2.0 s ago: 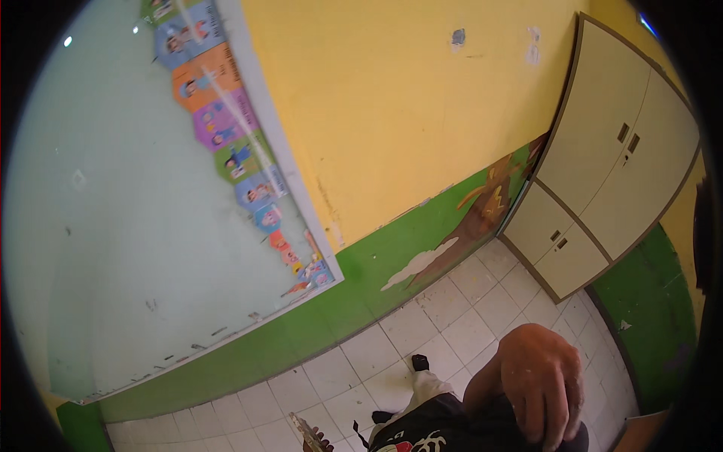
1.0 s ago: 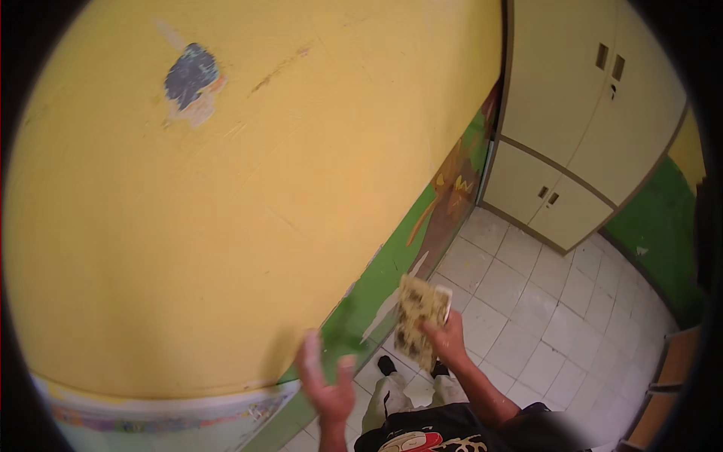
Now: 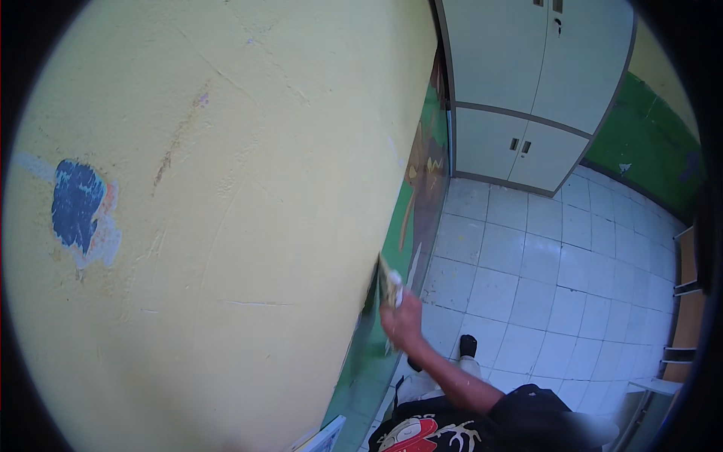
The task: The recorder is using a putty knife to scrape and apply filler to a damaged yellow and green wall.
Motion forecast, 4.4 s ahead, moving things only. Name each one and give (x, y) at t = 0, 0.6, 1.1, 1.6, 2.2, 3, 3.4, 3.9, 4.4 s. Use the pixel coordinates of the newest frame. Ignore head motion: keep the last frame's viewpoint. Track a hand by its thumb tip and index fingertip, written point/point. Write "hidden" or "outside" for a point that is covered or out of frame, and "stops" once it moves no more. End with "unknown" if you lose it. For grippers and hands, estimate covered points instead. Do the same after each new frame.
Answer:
rectangular plaster-stained metal trowel: (391, 294) (396, 305) (388, 312) (379, 320) (383, 319) (371, 308) (376, 312) (375, 308) (386, 313)
left hand: outside outside (219, 451)/outside outside (225, 446)/outside (213, 432)/(163, 447) (206, 429)/(160, 439) (215, 434)/(168, 441) (220, 415)/(174, 419)

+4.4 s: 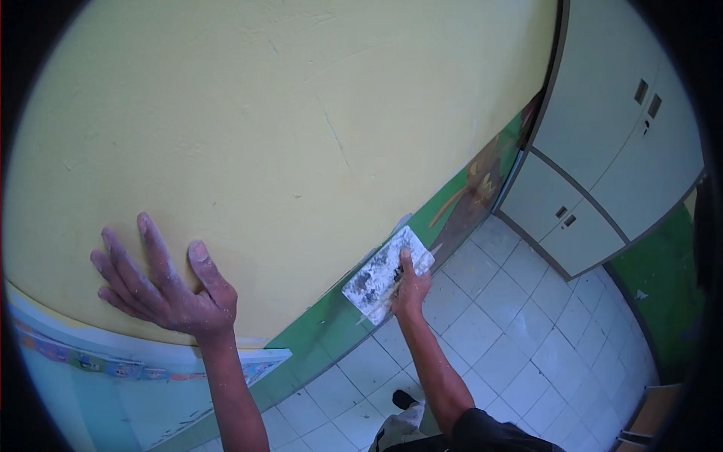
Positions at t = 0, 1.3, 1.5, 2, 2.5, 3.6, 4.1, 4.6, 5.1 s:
rectangular plaster-stained metal trowel: (387, 275) (386, 259) (394, 261) (393, 258) (396, 264) (382, 214) (465, 270) (455, 257) (444, 239)
left hand: (191, 242)/(144, 213) (198, 234)/(136, 214) (189, 242)/(130, 226) (211, 161)/(133, 192) (226, 172)/(141, 195) unknown
right hand: (406, 250)/(412, 244) (404, 230)/(406, 226) (409, 238)/(412, 230) (409, 234)/(413, 230) (409, 235)/(413, 229) (399, 189)/(400, 179) (464, 270)/(459, 253) (458, 277)/(449, 246) (441, 254)/(432, 227)

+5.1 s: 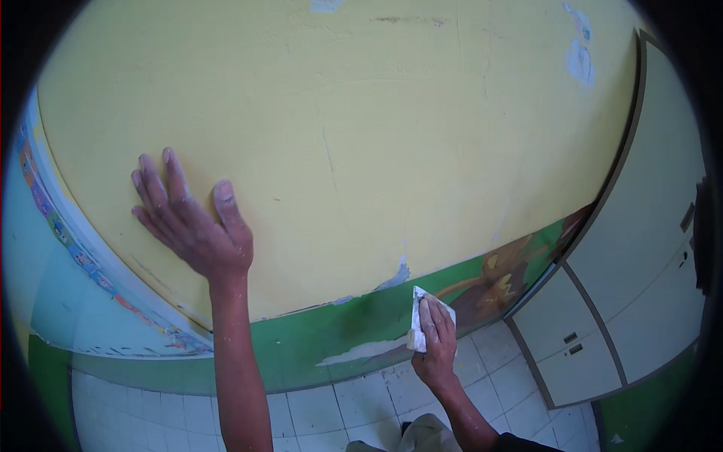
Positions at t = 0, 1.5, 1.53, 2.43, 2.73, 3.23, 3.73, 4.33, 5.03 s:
rectangular plaster-stained metal trowel: (429, 319) (435, 268) (432, 272) (433, 243) (436, 263) (434, 264) (431, 272) (432, 260) (429, 269)
left hand: (223, 179)/(169, 150) (403, 277)/(396, 262) (401, 280)/(395, 266) (389, 261)/(388, 243) (399, 272)/(400, 257) (396, 272)/(398, 256) (393, 276)/(395, 261) (399, 266)/(404, 251) (399, 269)/(404, 256)
right hand: (421, 332)/(421, 301) (419, 276)/(416, 267) (417, 279)/(413, 270) (406, 256)/(404, 244) (414, 270)/(414, 259) (413, 270)/(414, 262) (408, 272)/(408, 264) (414, 262)/(416, 256) (412, 267)/(414, 263)

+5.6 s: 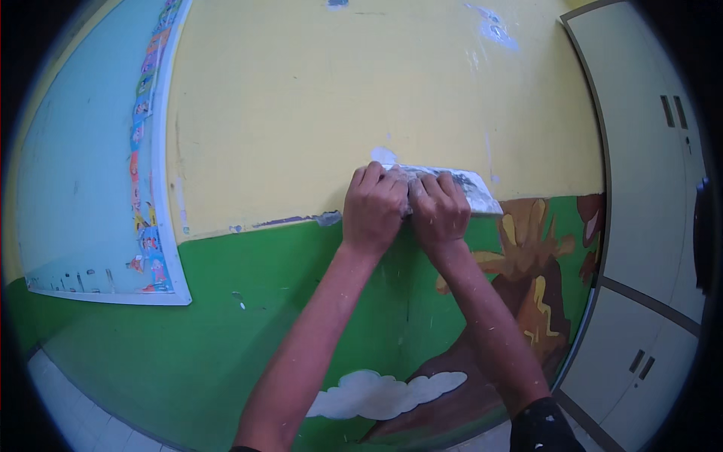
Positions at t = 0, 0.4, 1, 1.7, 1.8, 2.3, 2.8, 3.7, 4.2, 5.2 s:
rectangular plaster-stained metal trowel: (435, 190) (431, 183) (430, 191) (395, 228) (392, 227) (398, 211) (398, 221) (437, 115) (429, 217) (406, 117)
left hand: (397, 193)/(399, 180) (386, 180)/(389, 165) (399, 184)/(402, 172) (360, 205)/(375, 191) (362, 210)/(375, 192) (378, 195)/(389, 183) (378, 205)/(388, 196) (416, 107)/(415, 107) (411, 214)/(417, 197) (382, 118)/(389, 115)
right hand: (413, 194)/(415, 193) (406, 184)/(406, 181) (415, 191)/(417, 191) (399, 256)/(405, 218) (390, 253)/(402, 219) (387, 239)/(398, 218) (390, 242)/(398, 230) (451, 144)/(446, 136) (450, 238)/(441, 221) (431, 134)/(421, 127)

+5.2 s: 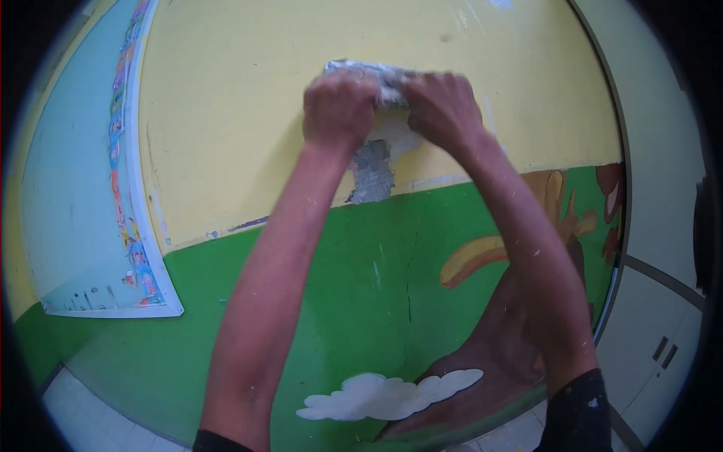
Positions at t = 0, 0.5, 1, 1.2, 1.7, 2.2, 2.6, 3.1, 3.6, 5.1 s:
rectangular plaster-stained metal trowel: (390, 88) (397, 145) (400, 191) (455, 257) (509, 401) (471, 301) (364, 227) (363, 222) (374, 204) (394, 191)
left hand: (361, 93)/(370, 89) (370, 146)/(378, 129) (375, 202)/(383, 178) (374, 247)/(365, 205) (428, 254)/(438, 207) (379, 191)/(375, 189) (357, 188)/(352, 183) (356, 177)/(350, 187) (359, 167)/(350, 178) (380, 158)/(365, 169)
right hand: (422, 105)/(410, 98) (424, 157)/(408, 135) (435, 198)/(406, 176) (496, 271)/(472, 247) (506, 423)/(503, 406) (467, 345)/(473, 300) (338, 236)/(362, 193) (345, 224)/(367, 184) (357, 212)/(375, 173) (378, 205)/(392, 180)

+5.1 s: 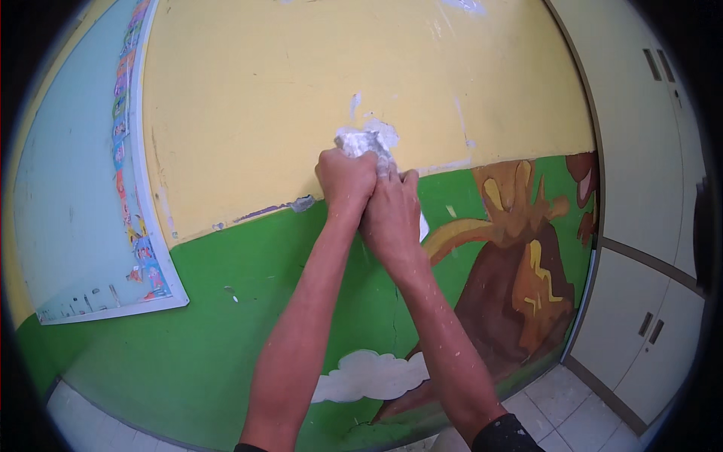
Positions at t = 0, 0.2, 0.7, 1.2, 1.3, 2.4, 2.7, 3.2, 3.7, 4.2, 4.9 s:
rectangular plaster-stained metal trowel: (380, 184) (373, 204) (411, 133) (410, 158) (408, 164) (385, 145) (401, 152) (384, 146) (393, 177) (508, 350) (460, 419)
left hand: (367, 156)/(354, 166) (358, 171)/(348, 183) (399, 119)/(386, 130) (388, 140)/(390, 154) (386, 145)/(390, 155) (368, 140)/(369, 138) (379, 147)/(376, 143) (367, 137)/(370, 135) (359, 166)/(363, 172) (352, 153)/(327, 115) (327, 183)/(315, 145)
right hand: (366, 197)/(377, 174) (362, 211)/(373, 183) (411, 157)/(415, 138) (414, 168)/(409, 149) (410, 169)/(407, 154) (398, 155)/(387, 140) (407, 163)/(391, 143) (393, 151)/(382, 137) (393, 188)/(378, 170) (510, 367)/(506, 343) (469, 422)/(457, 422)

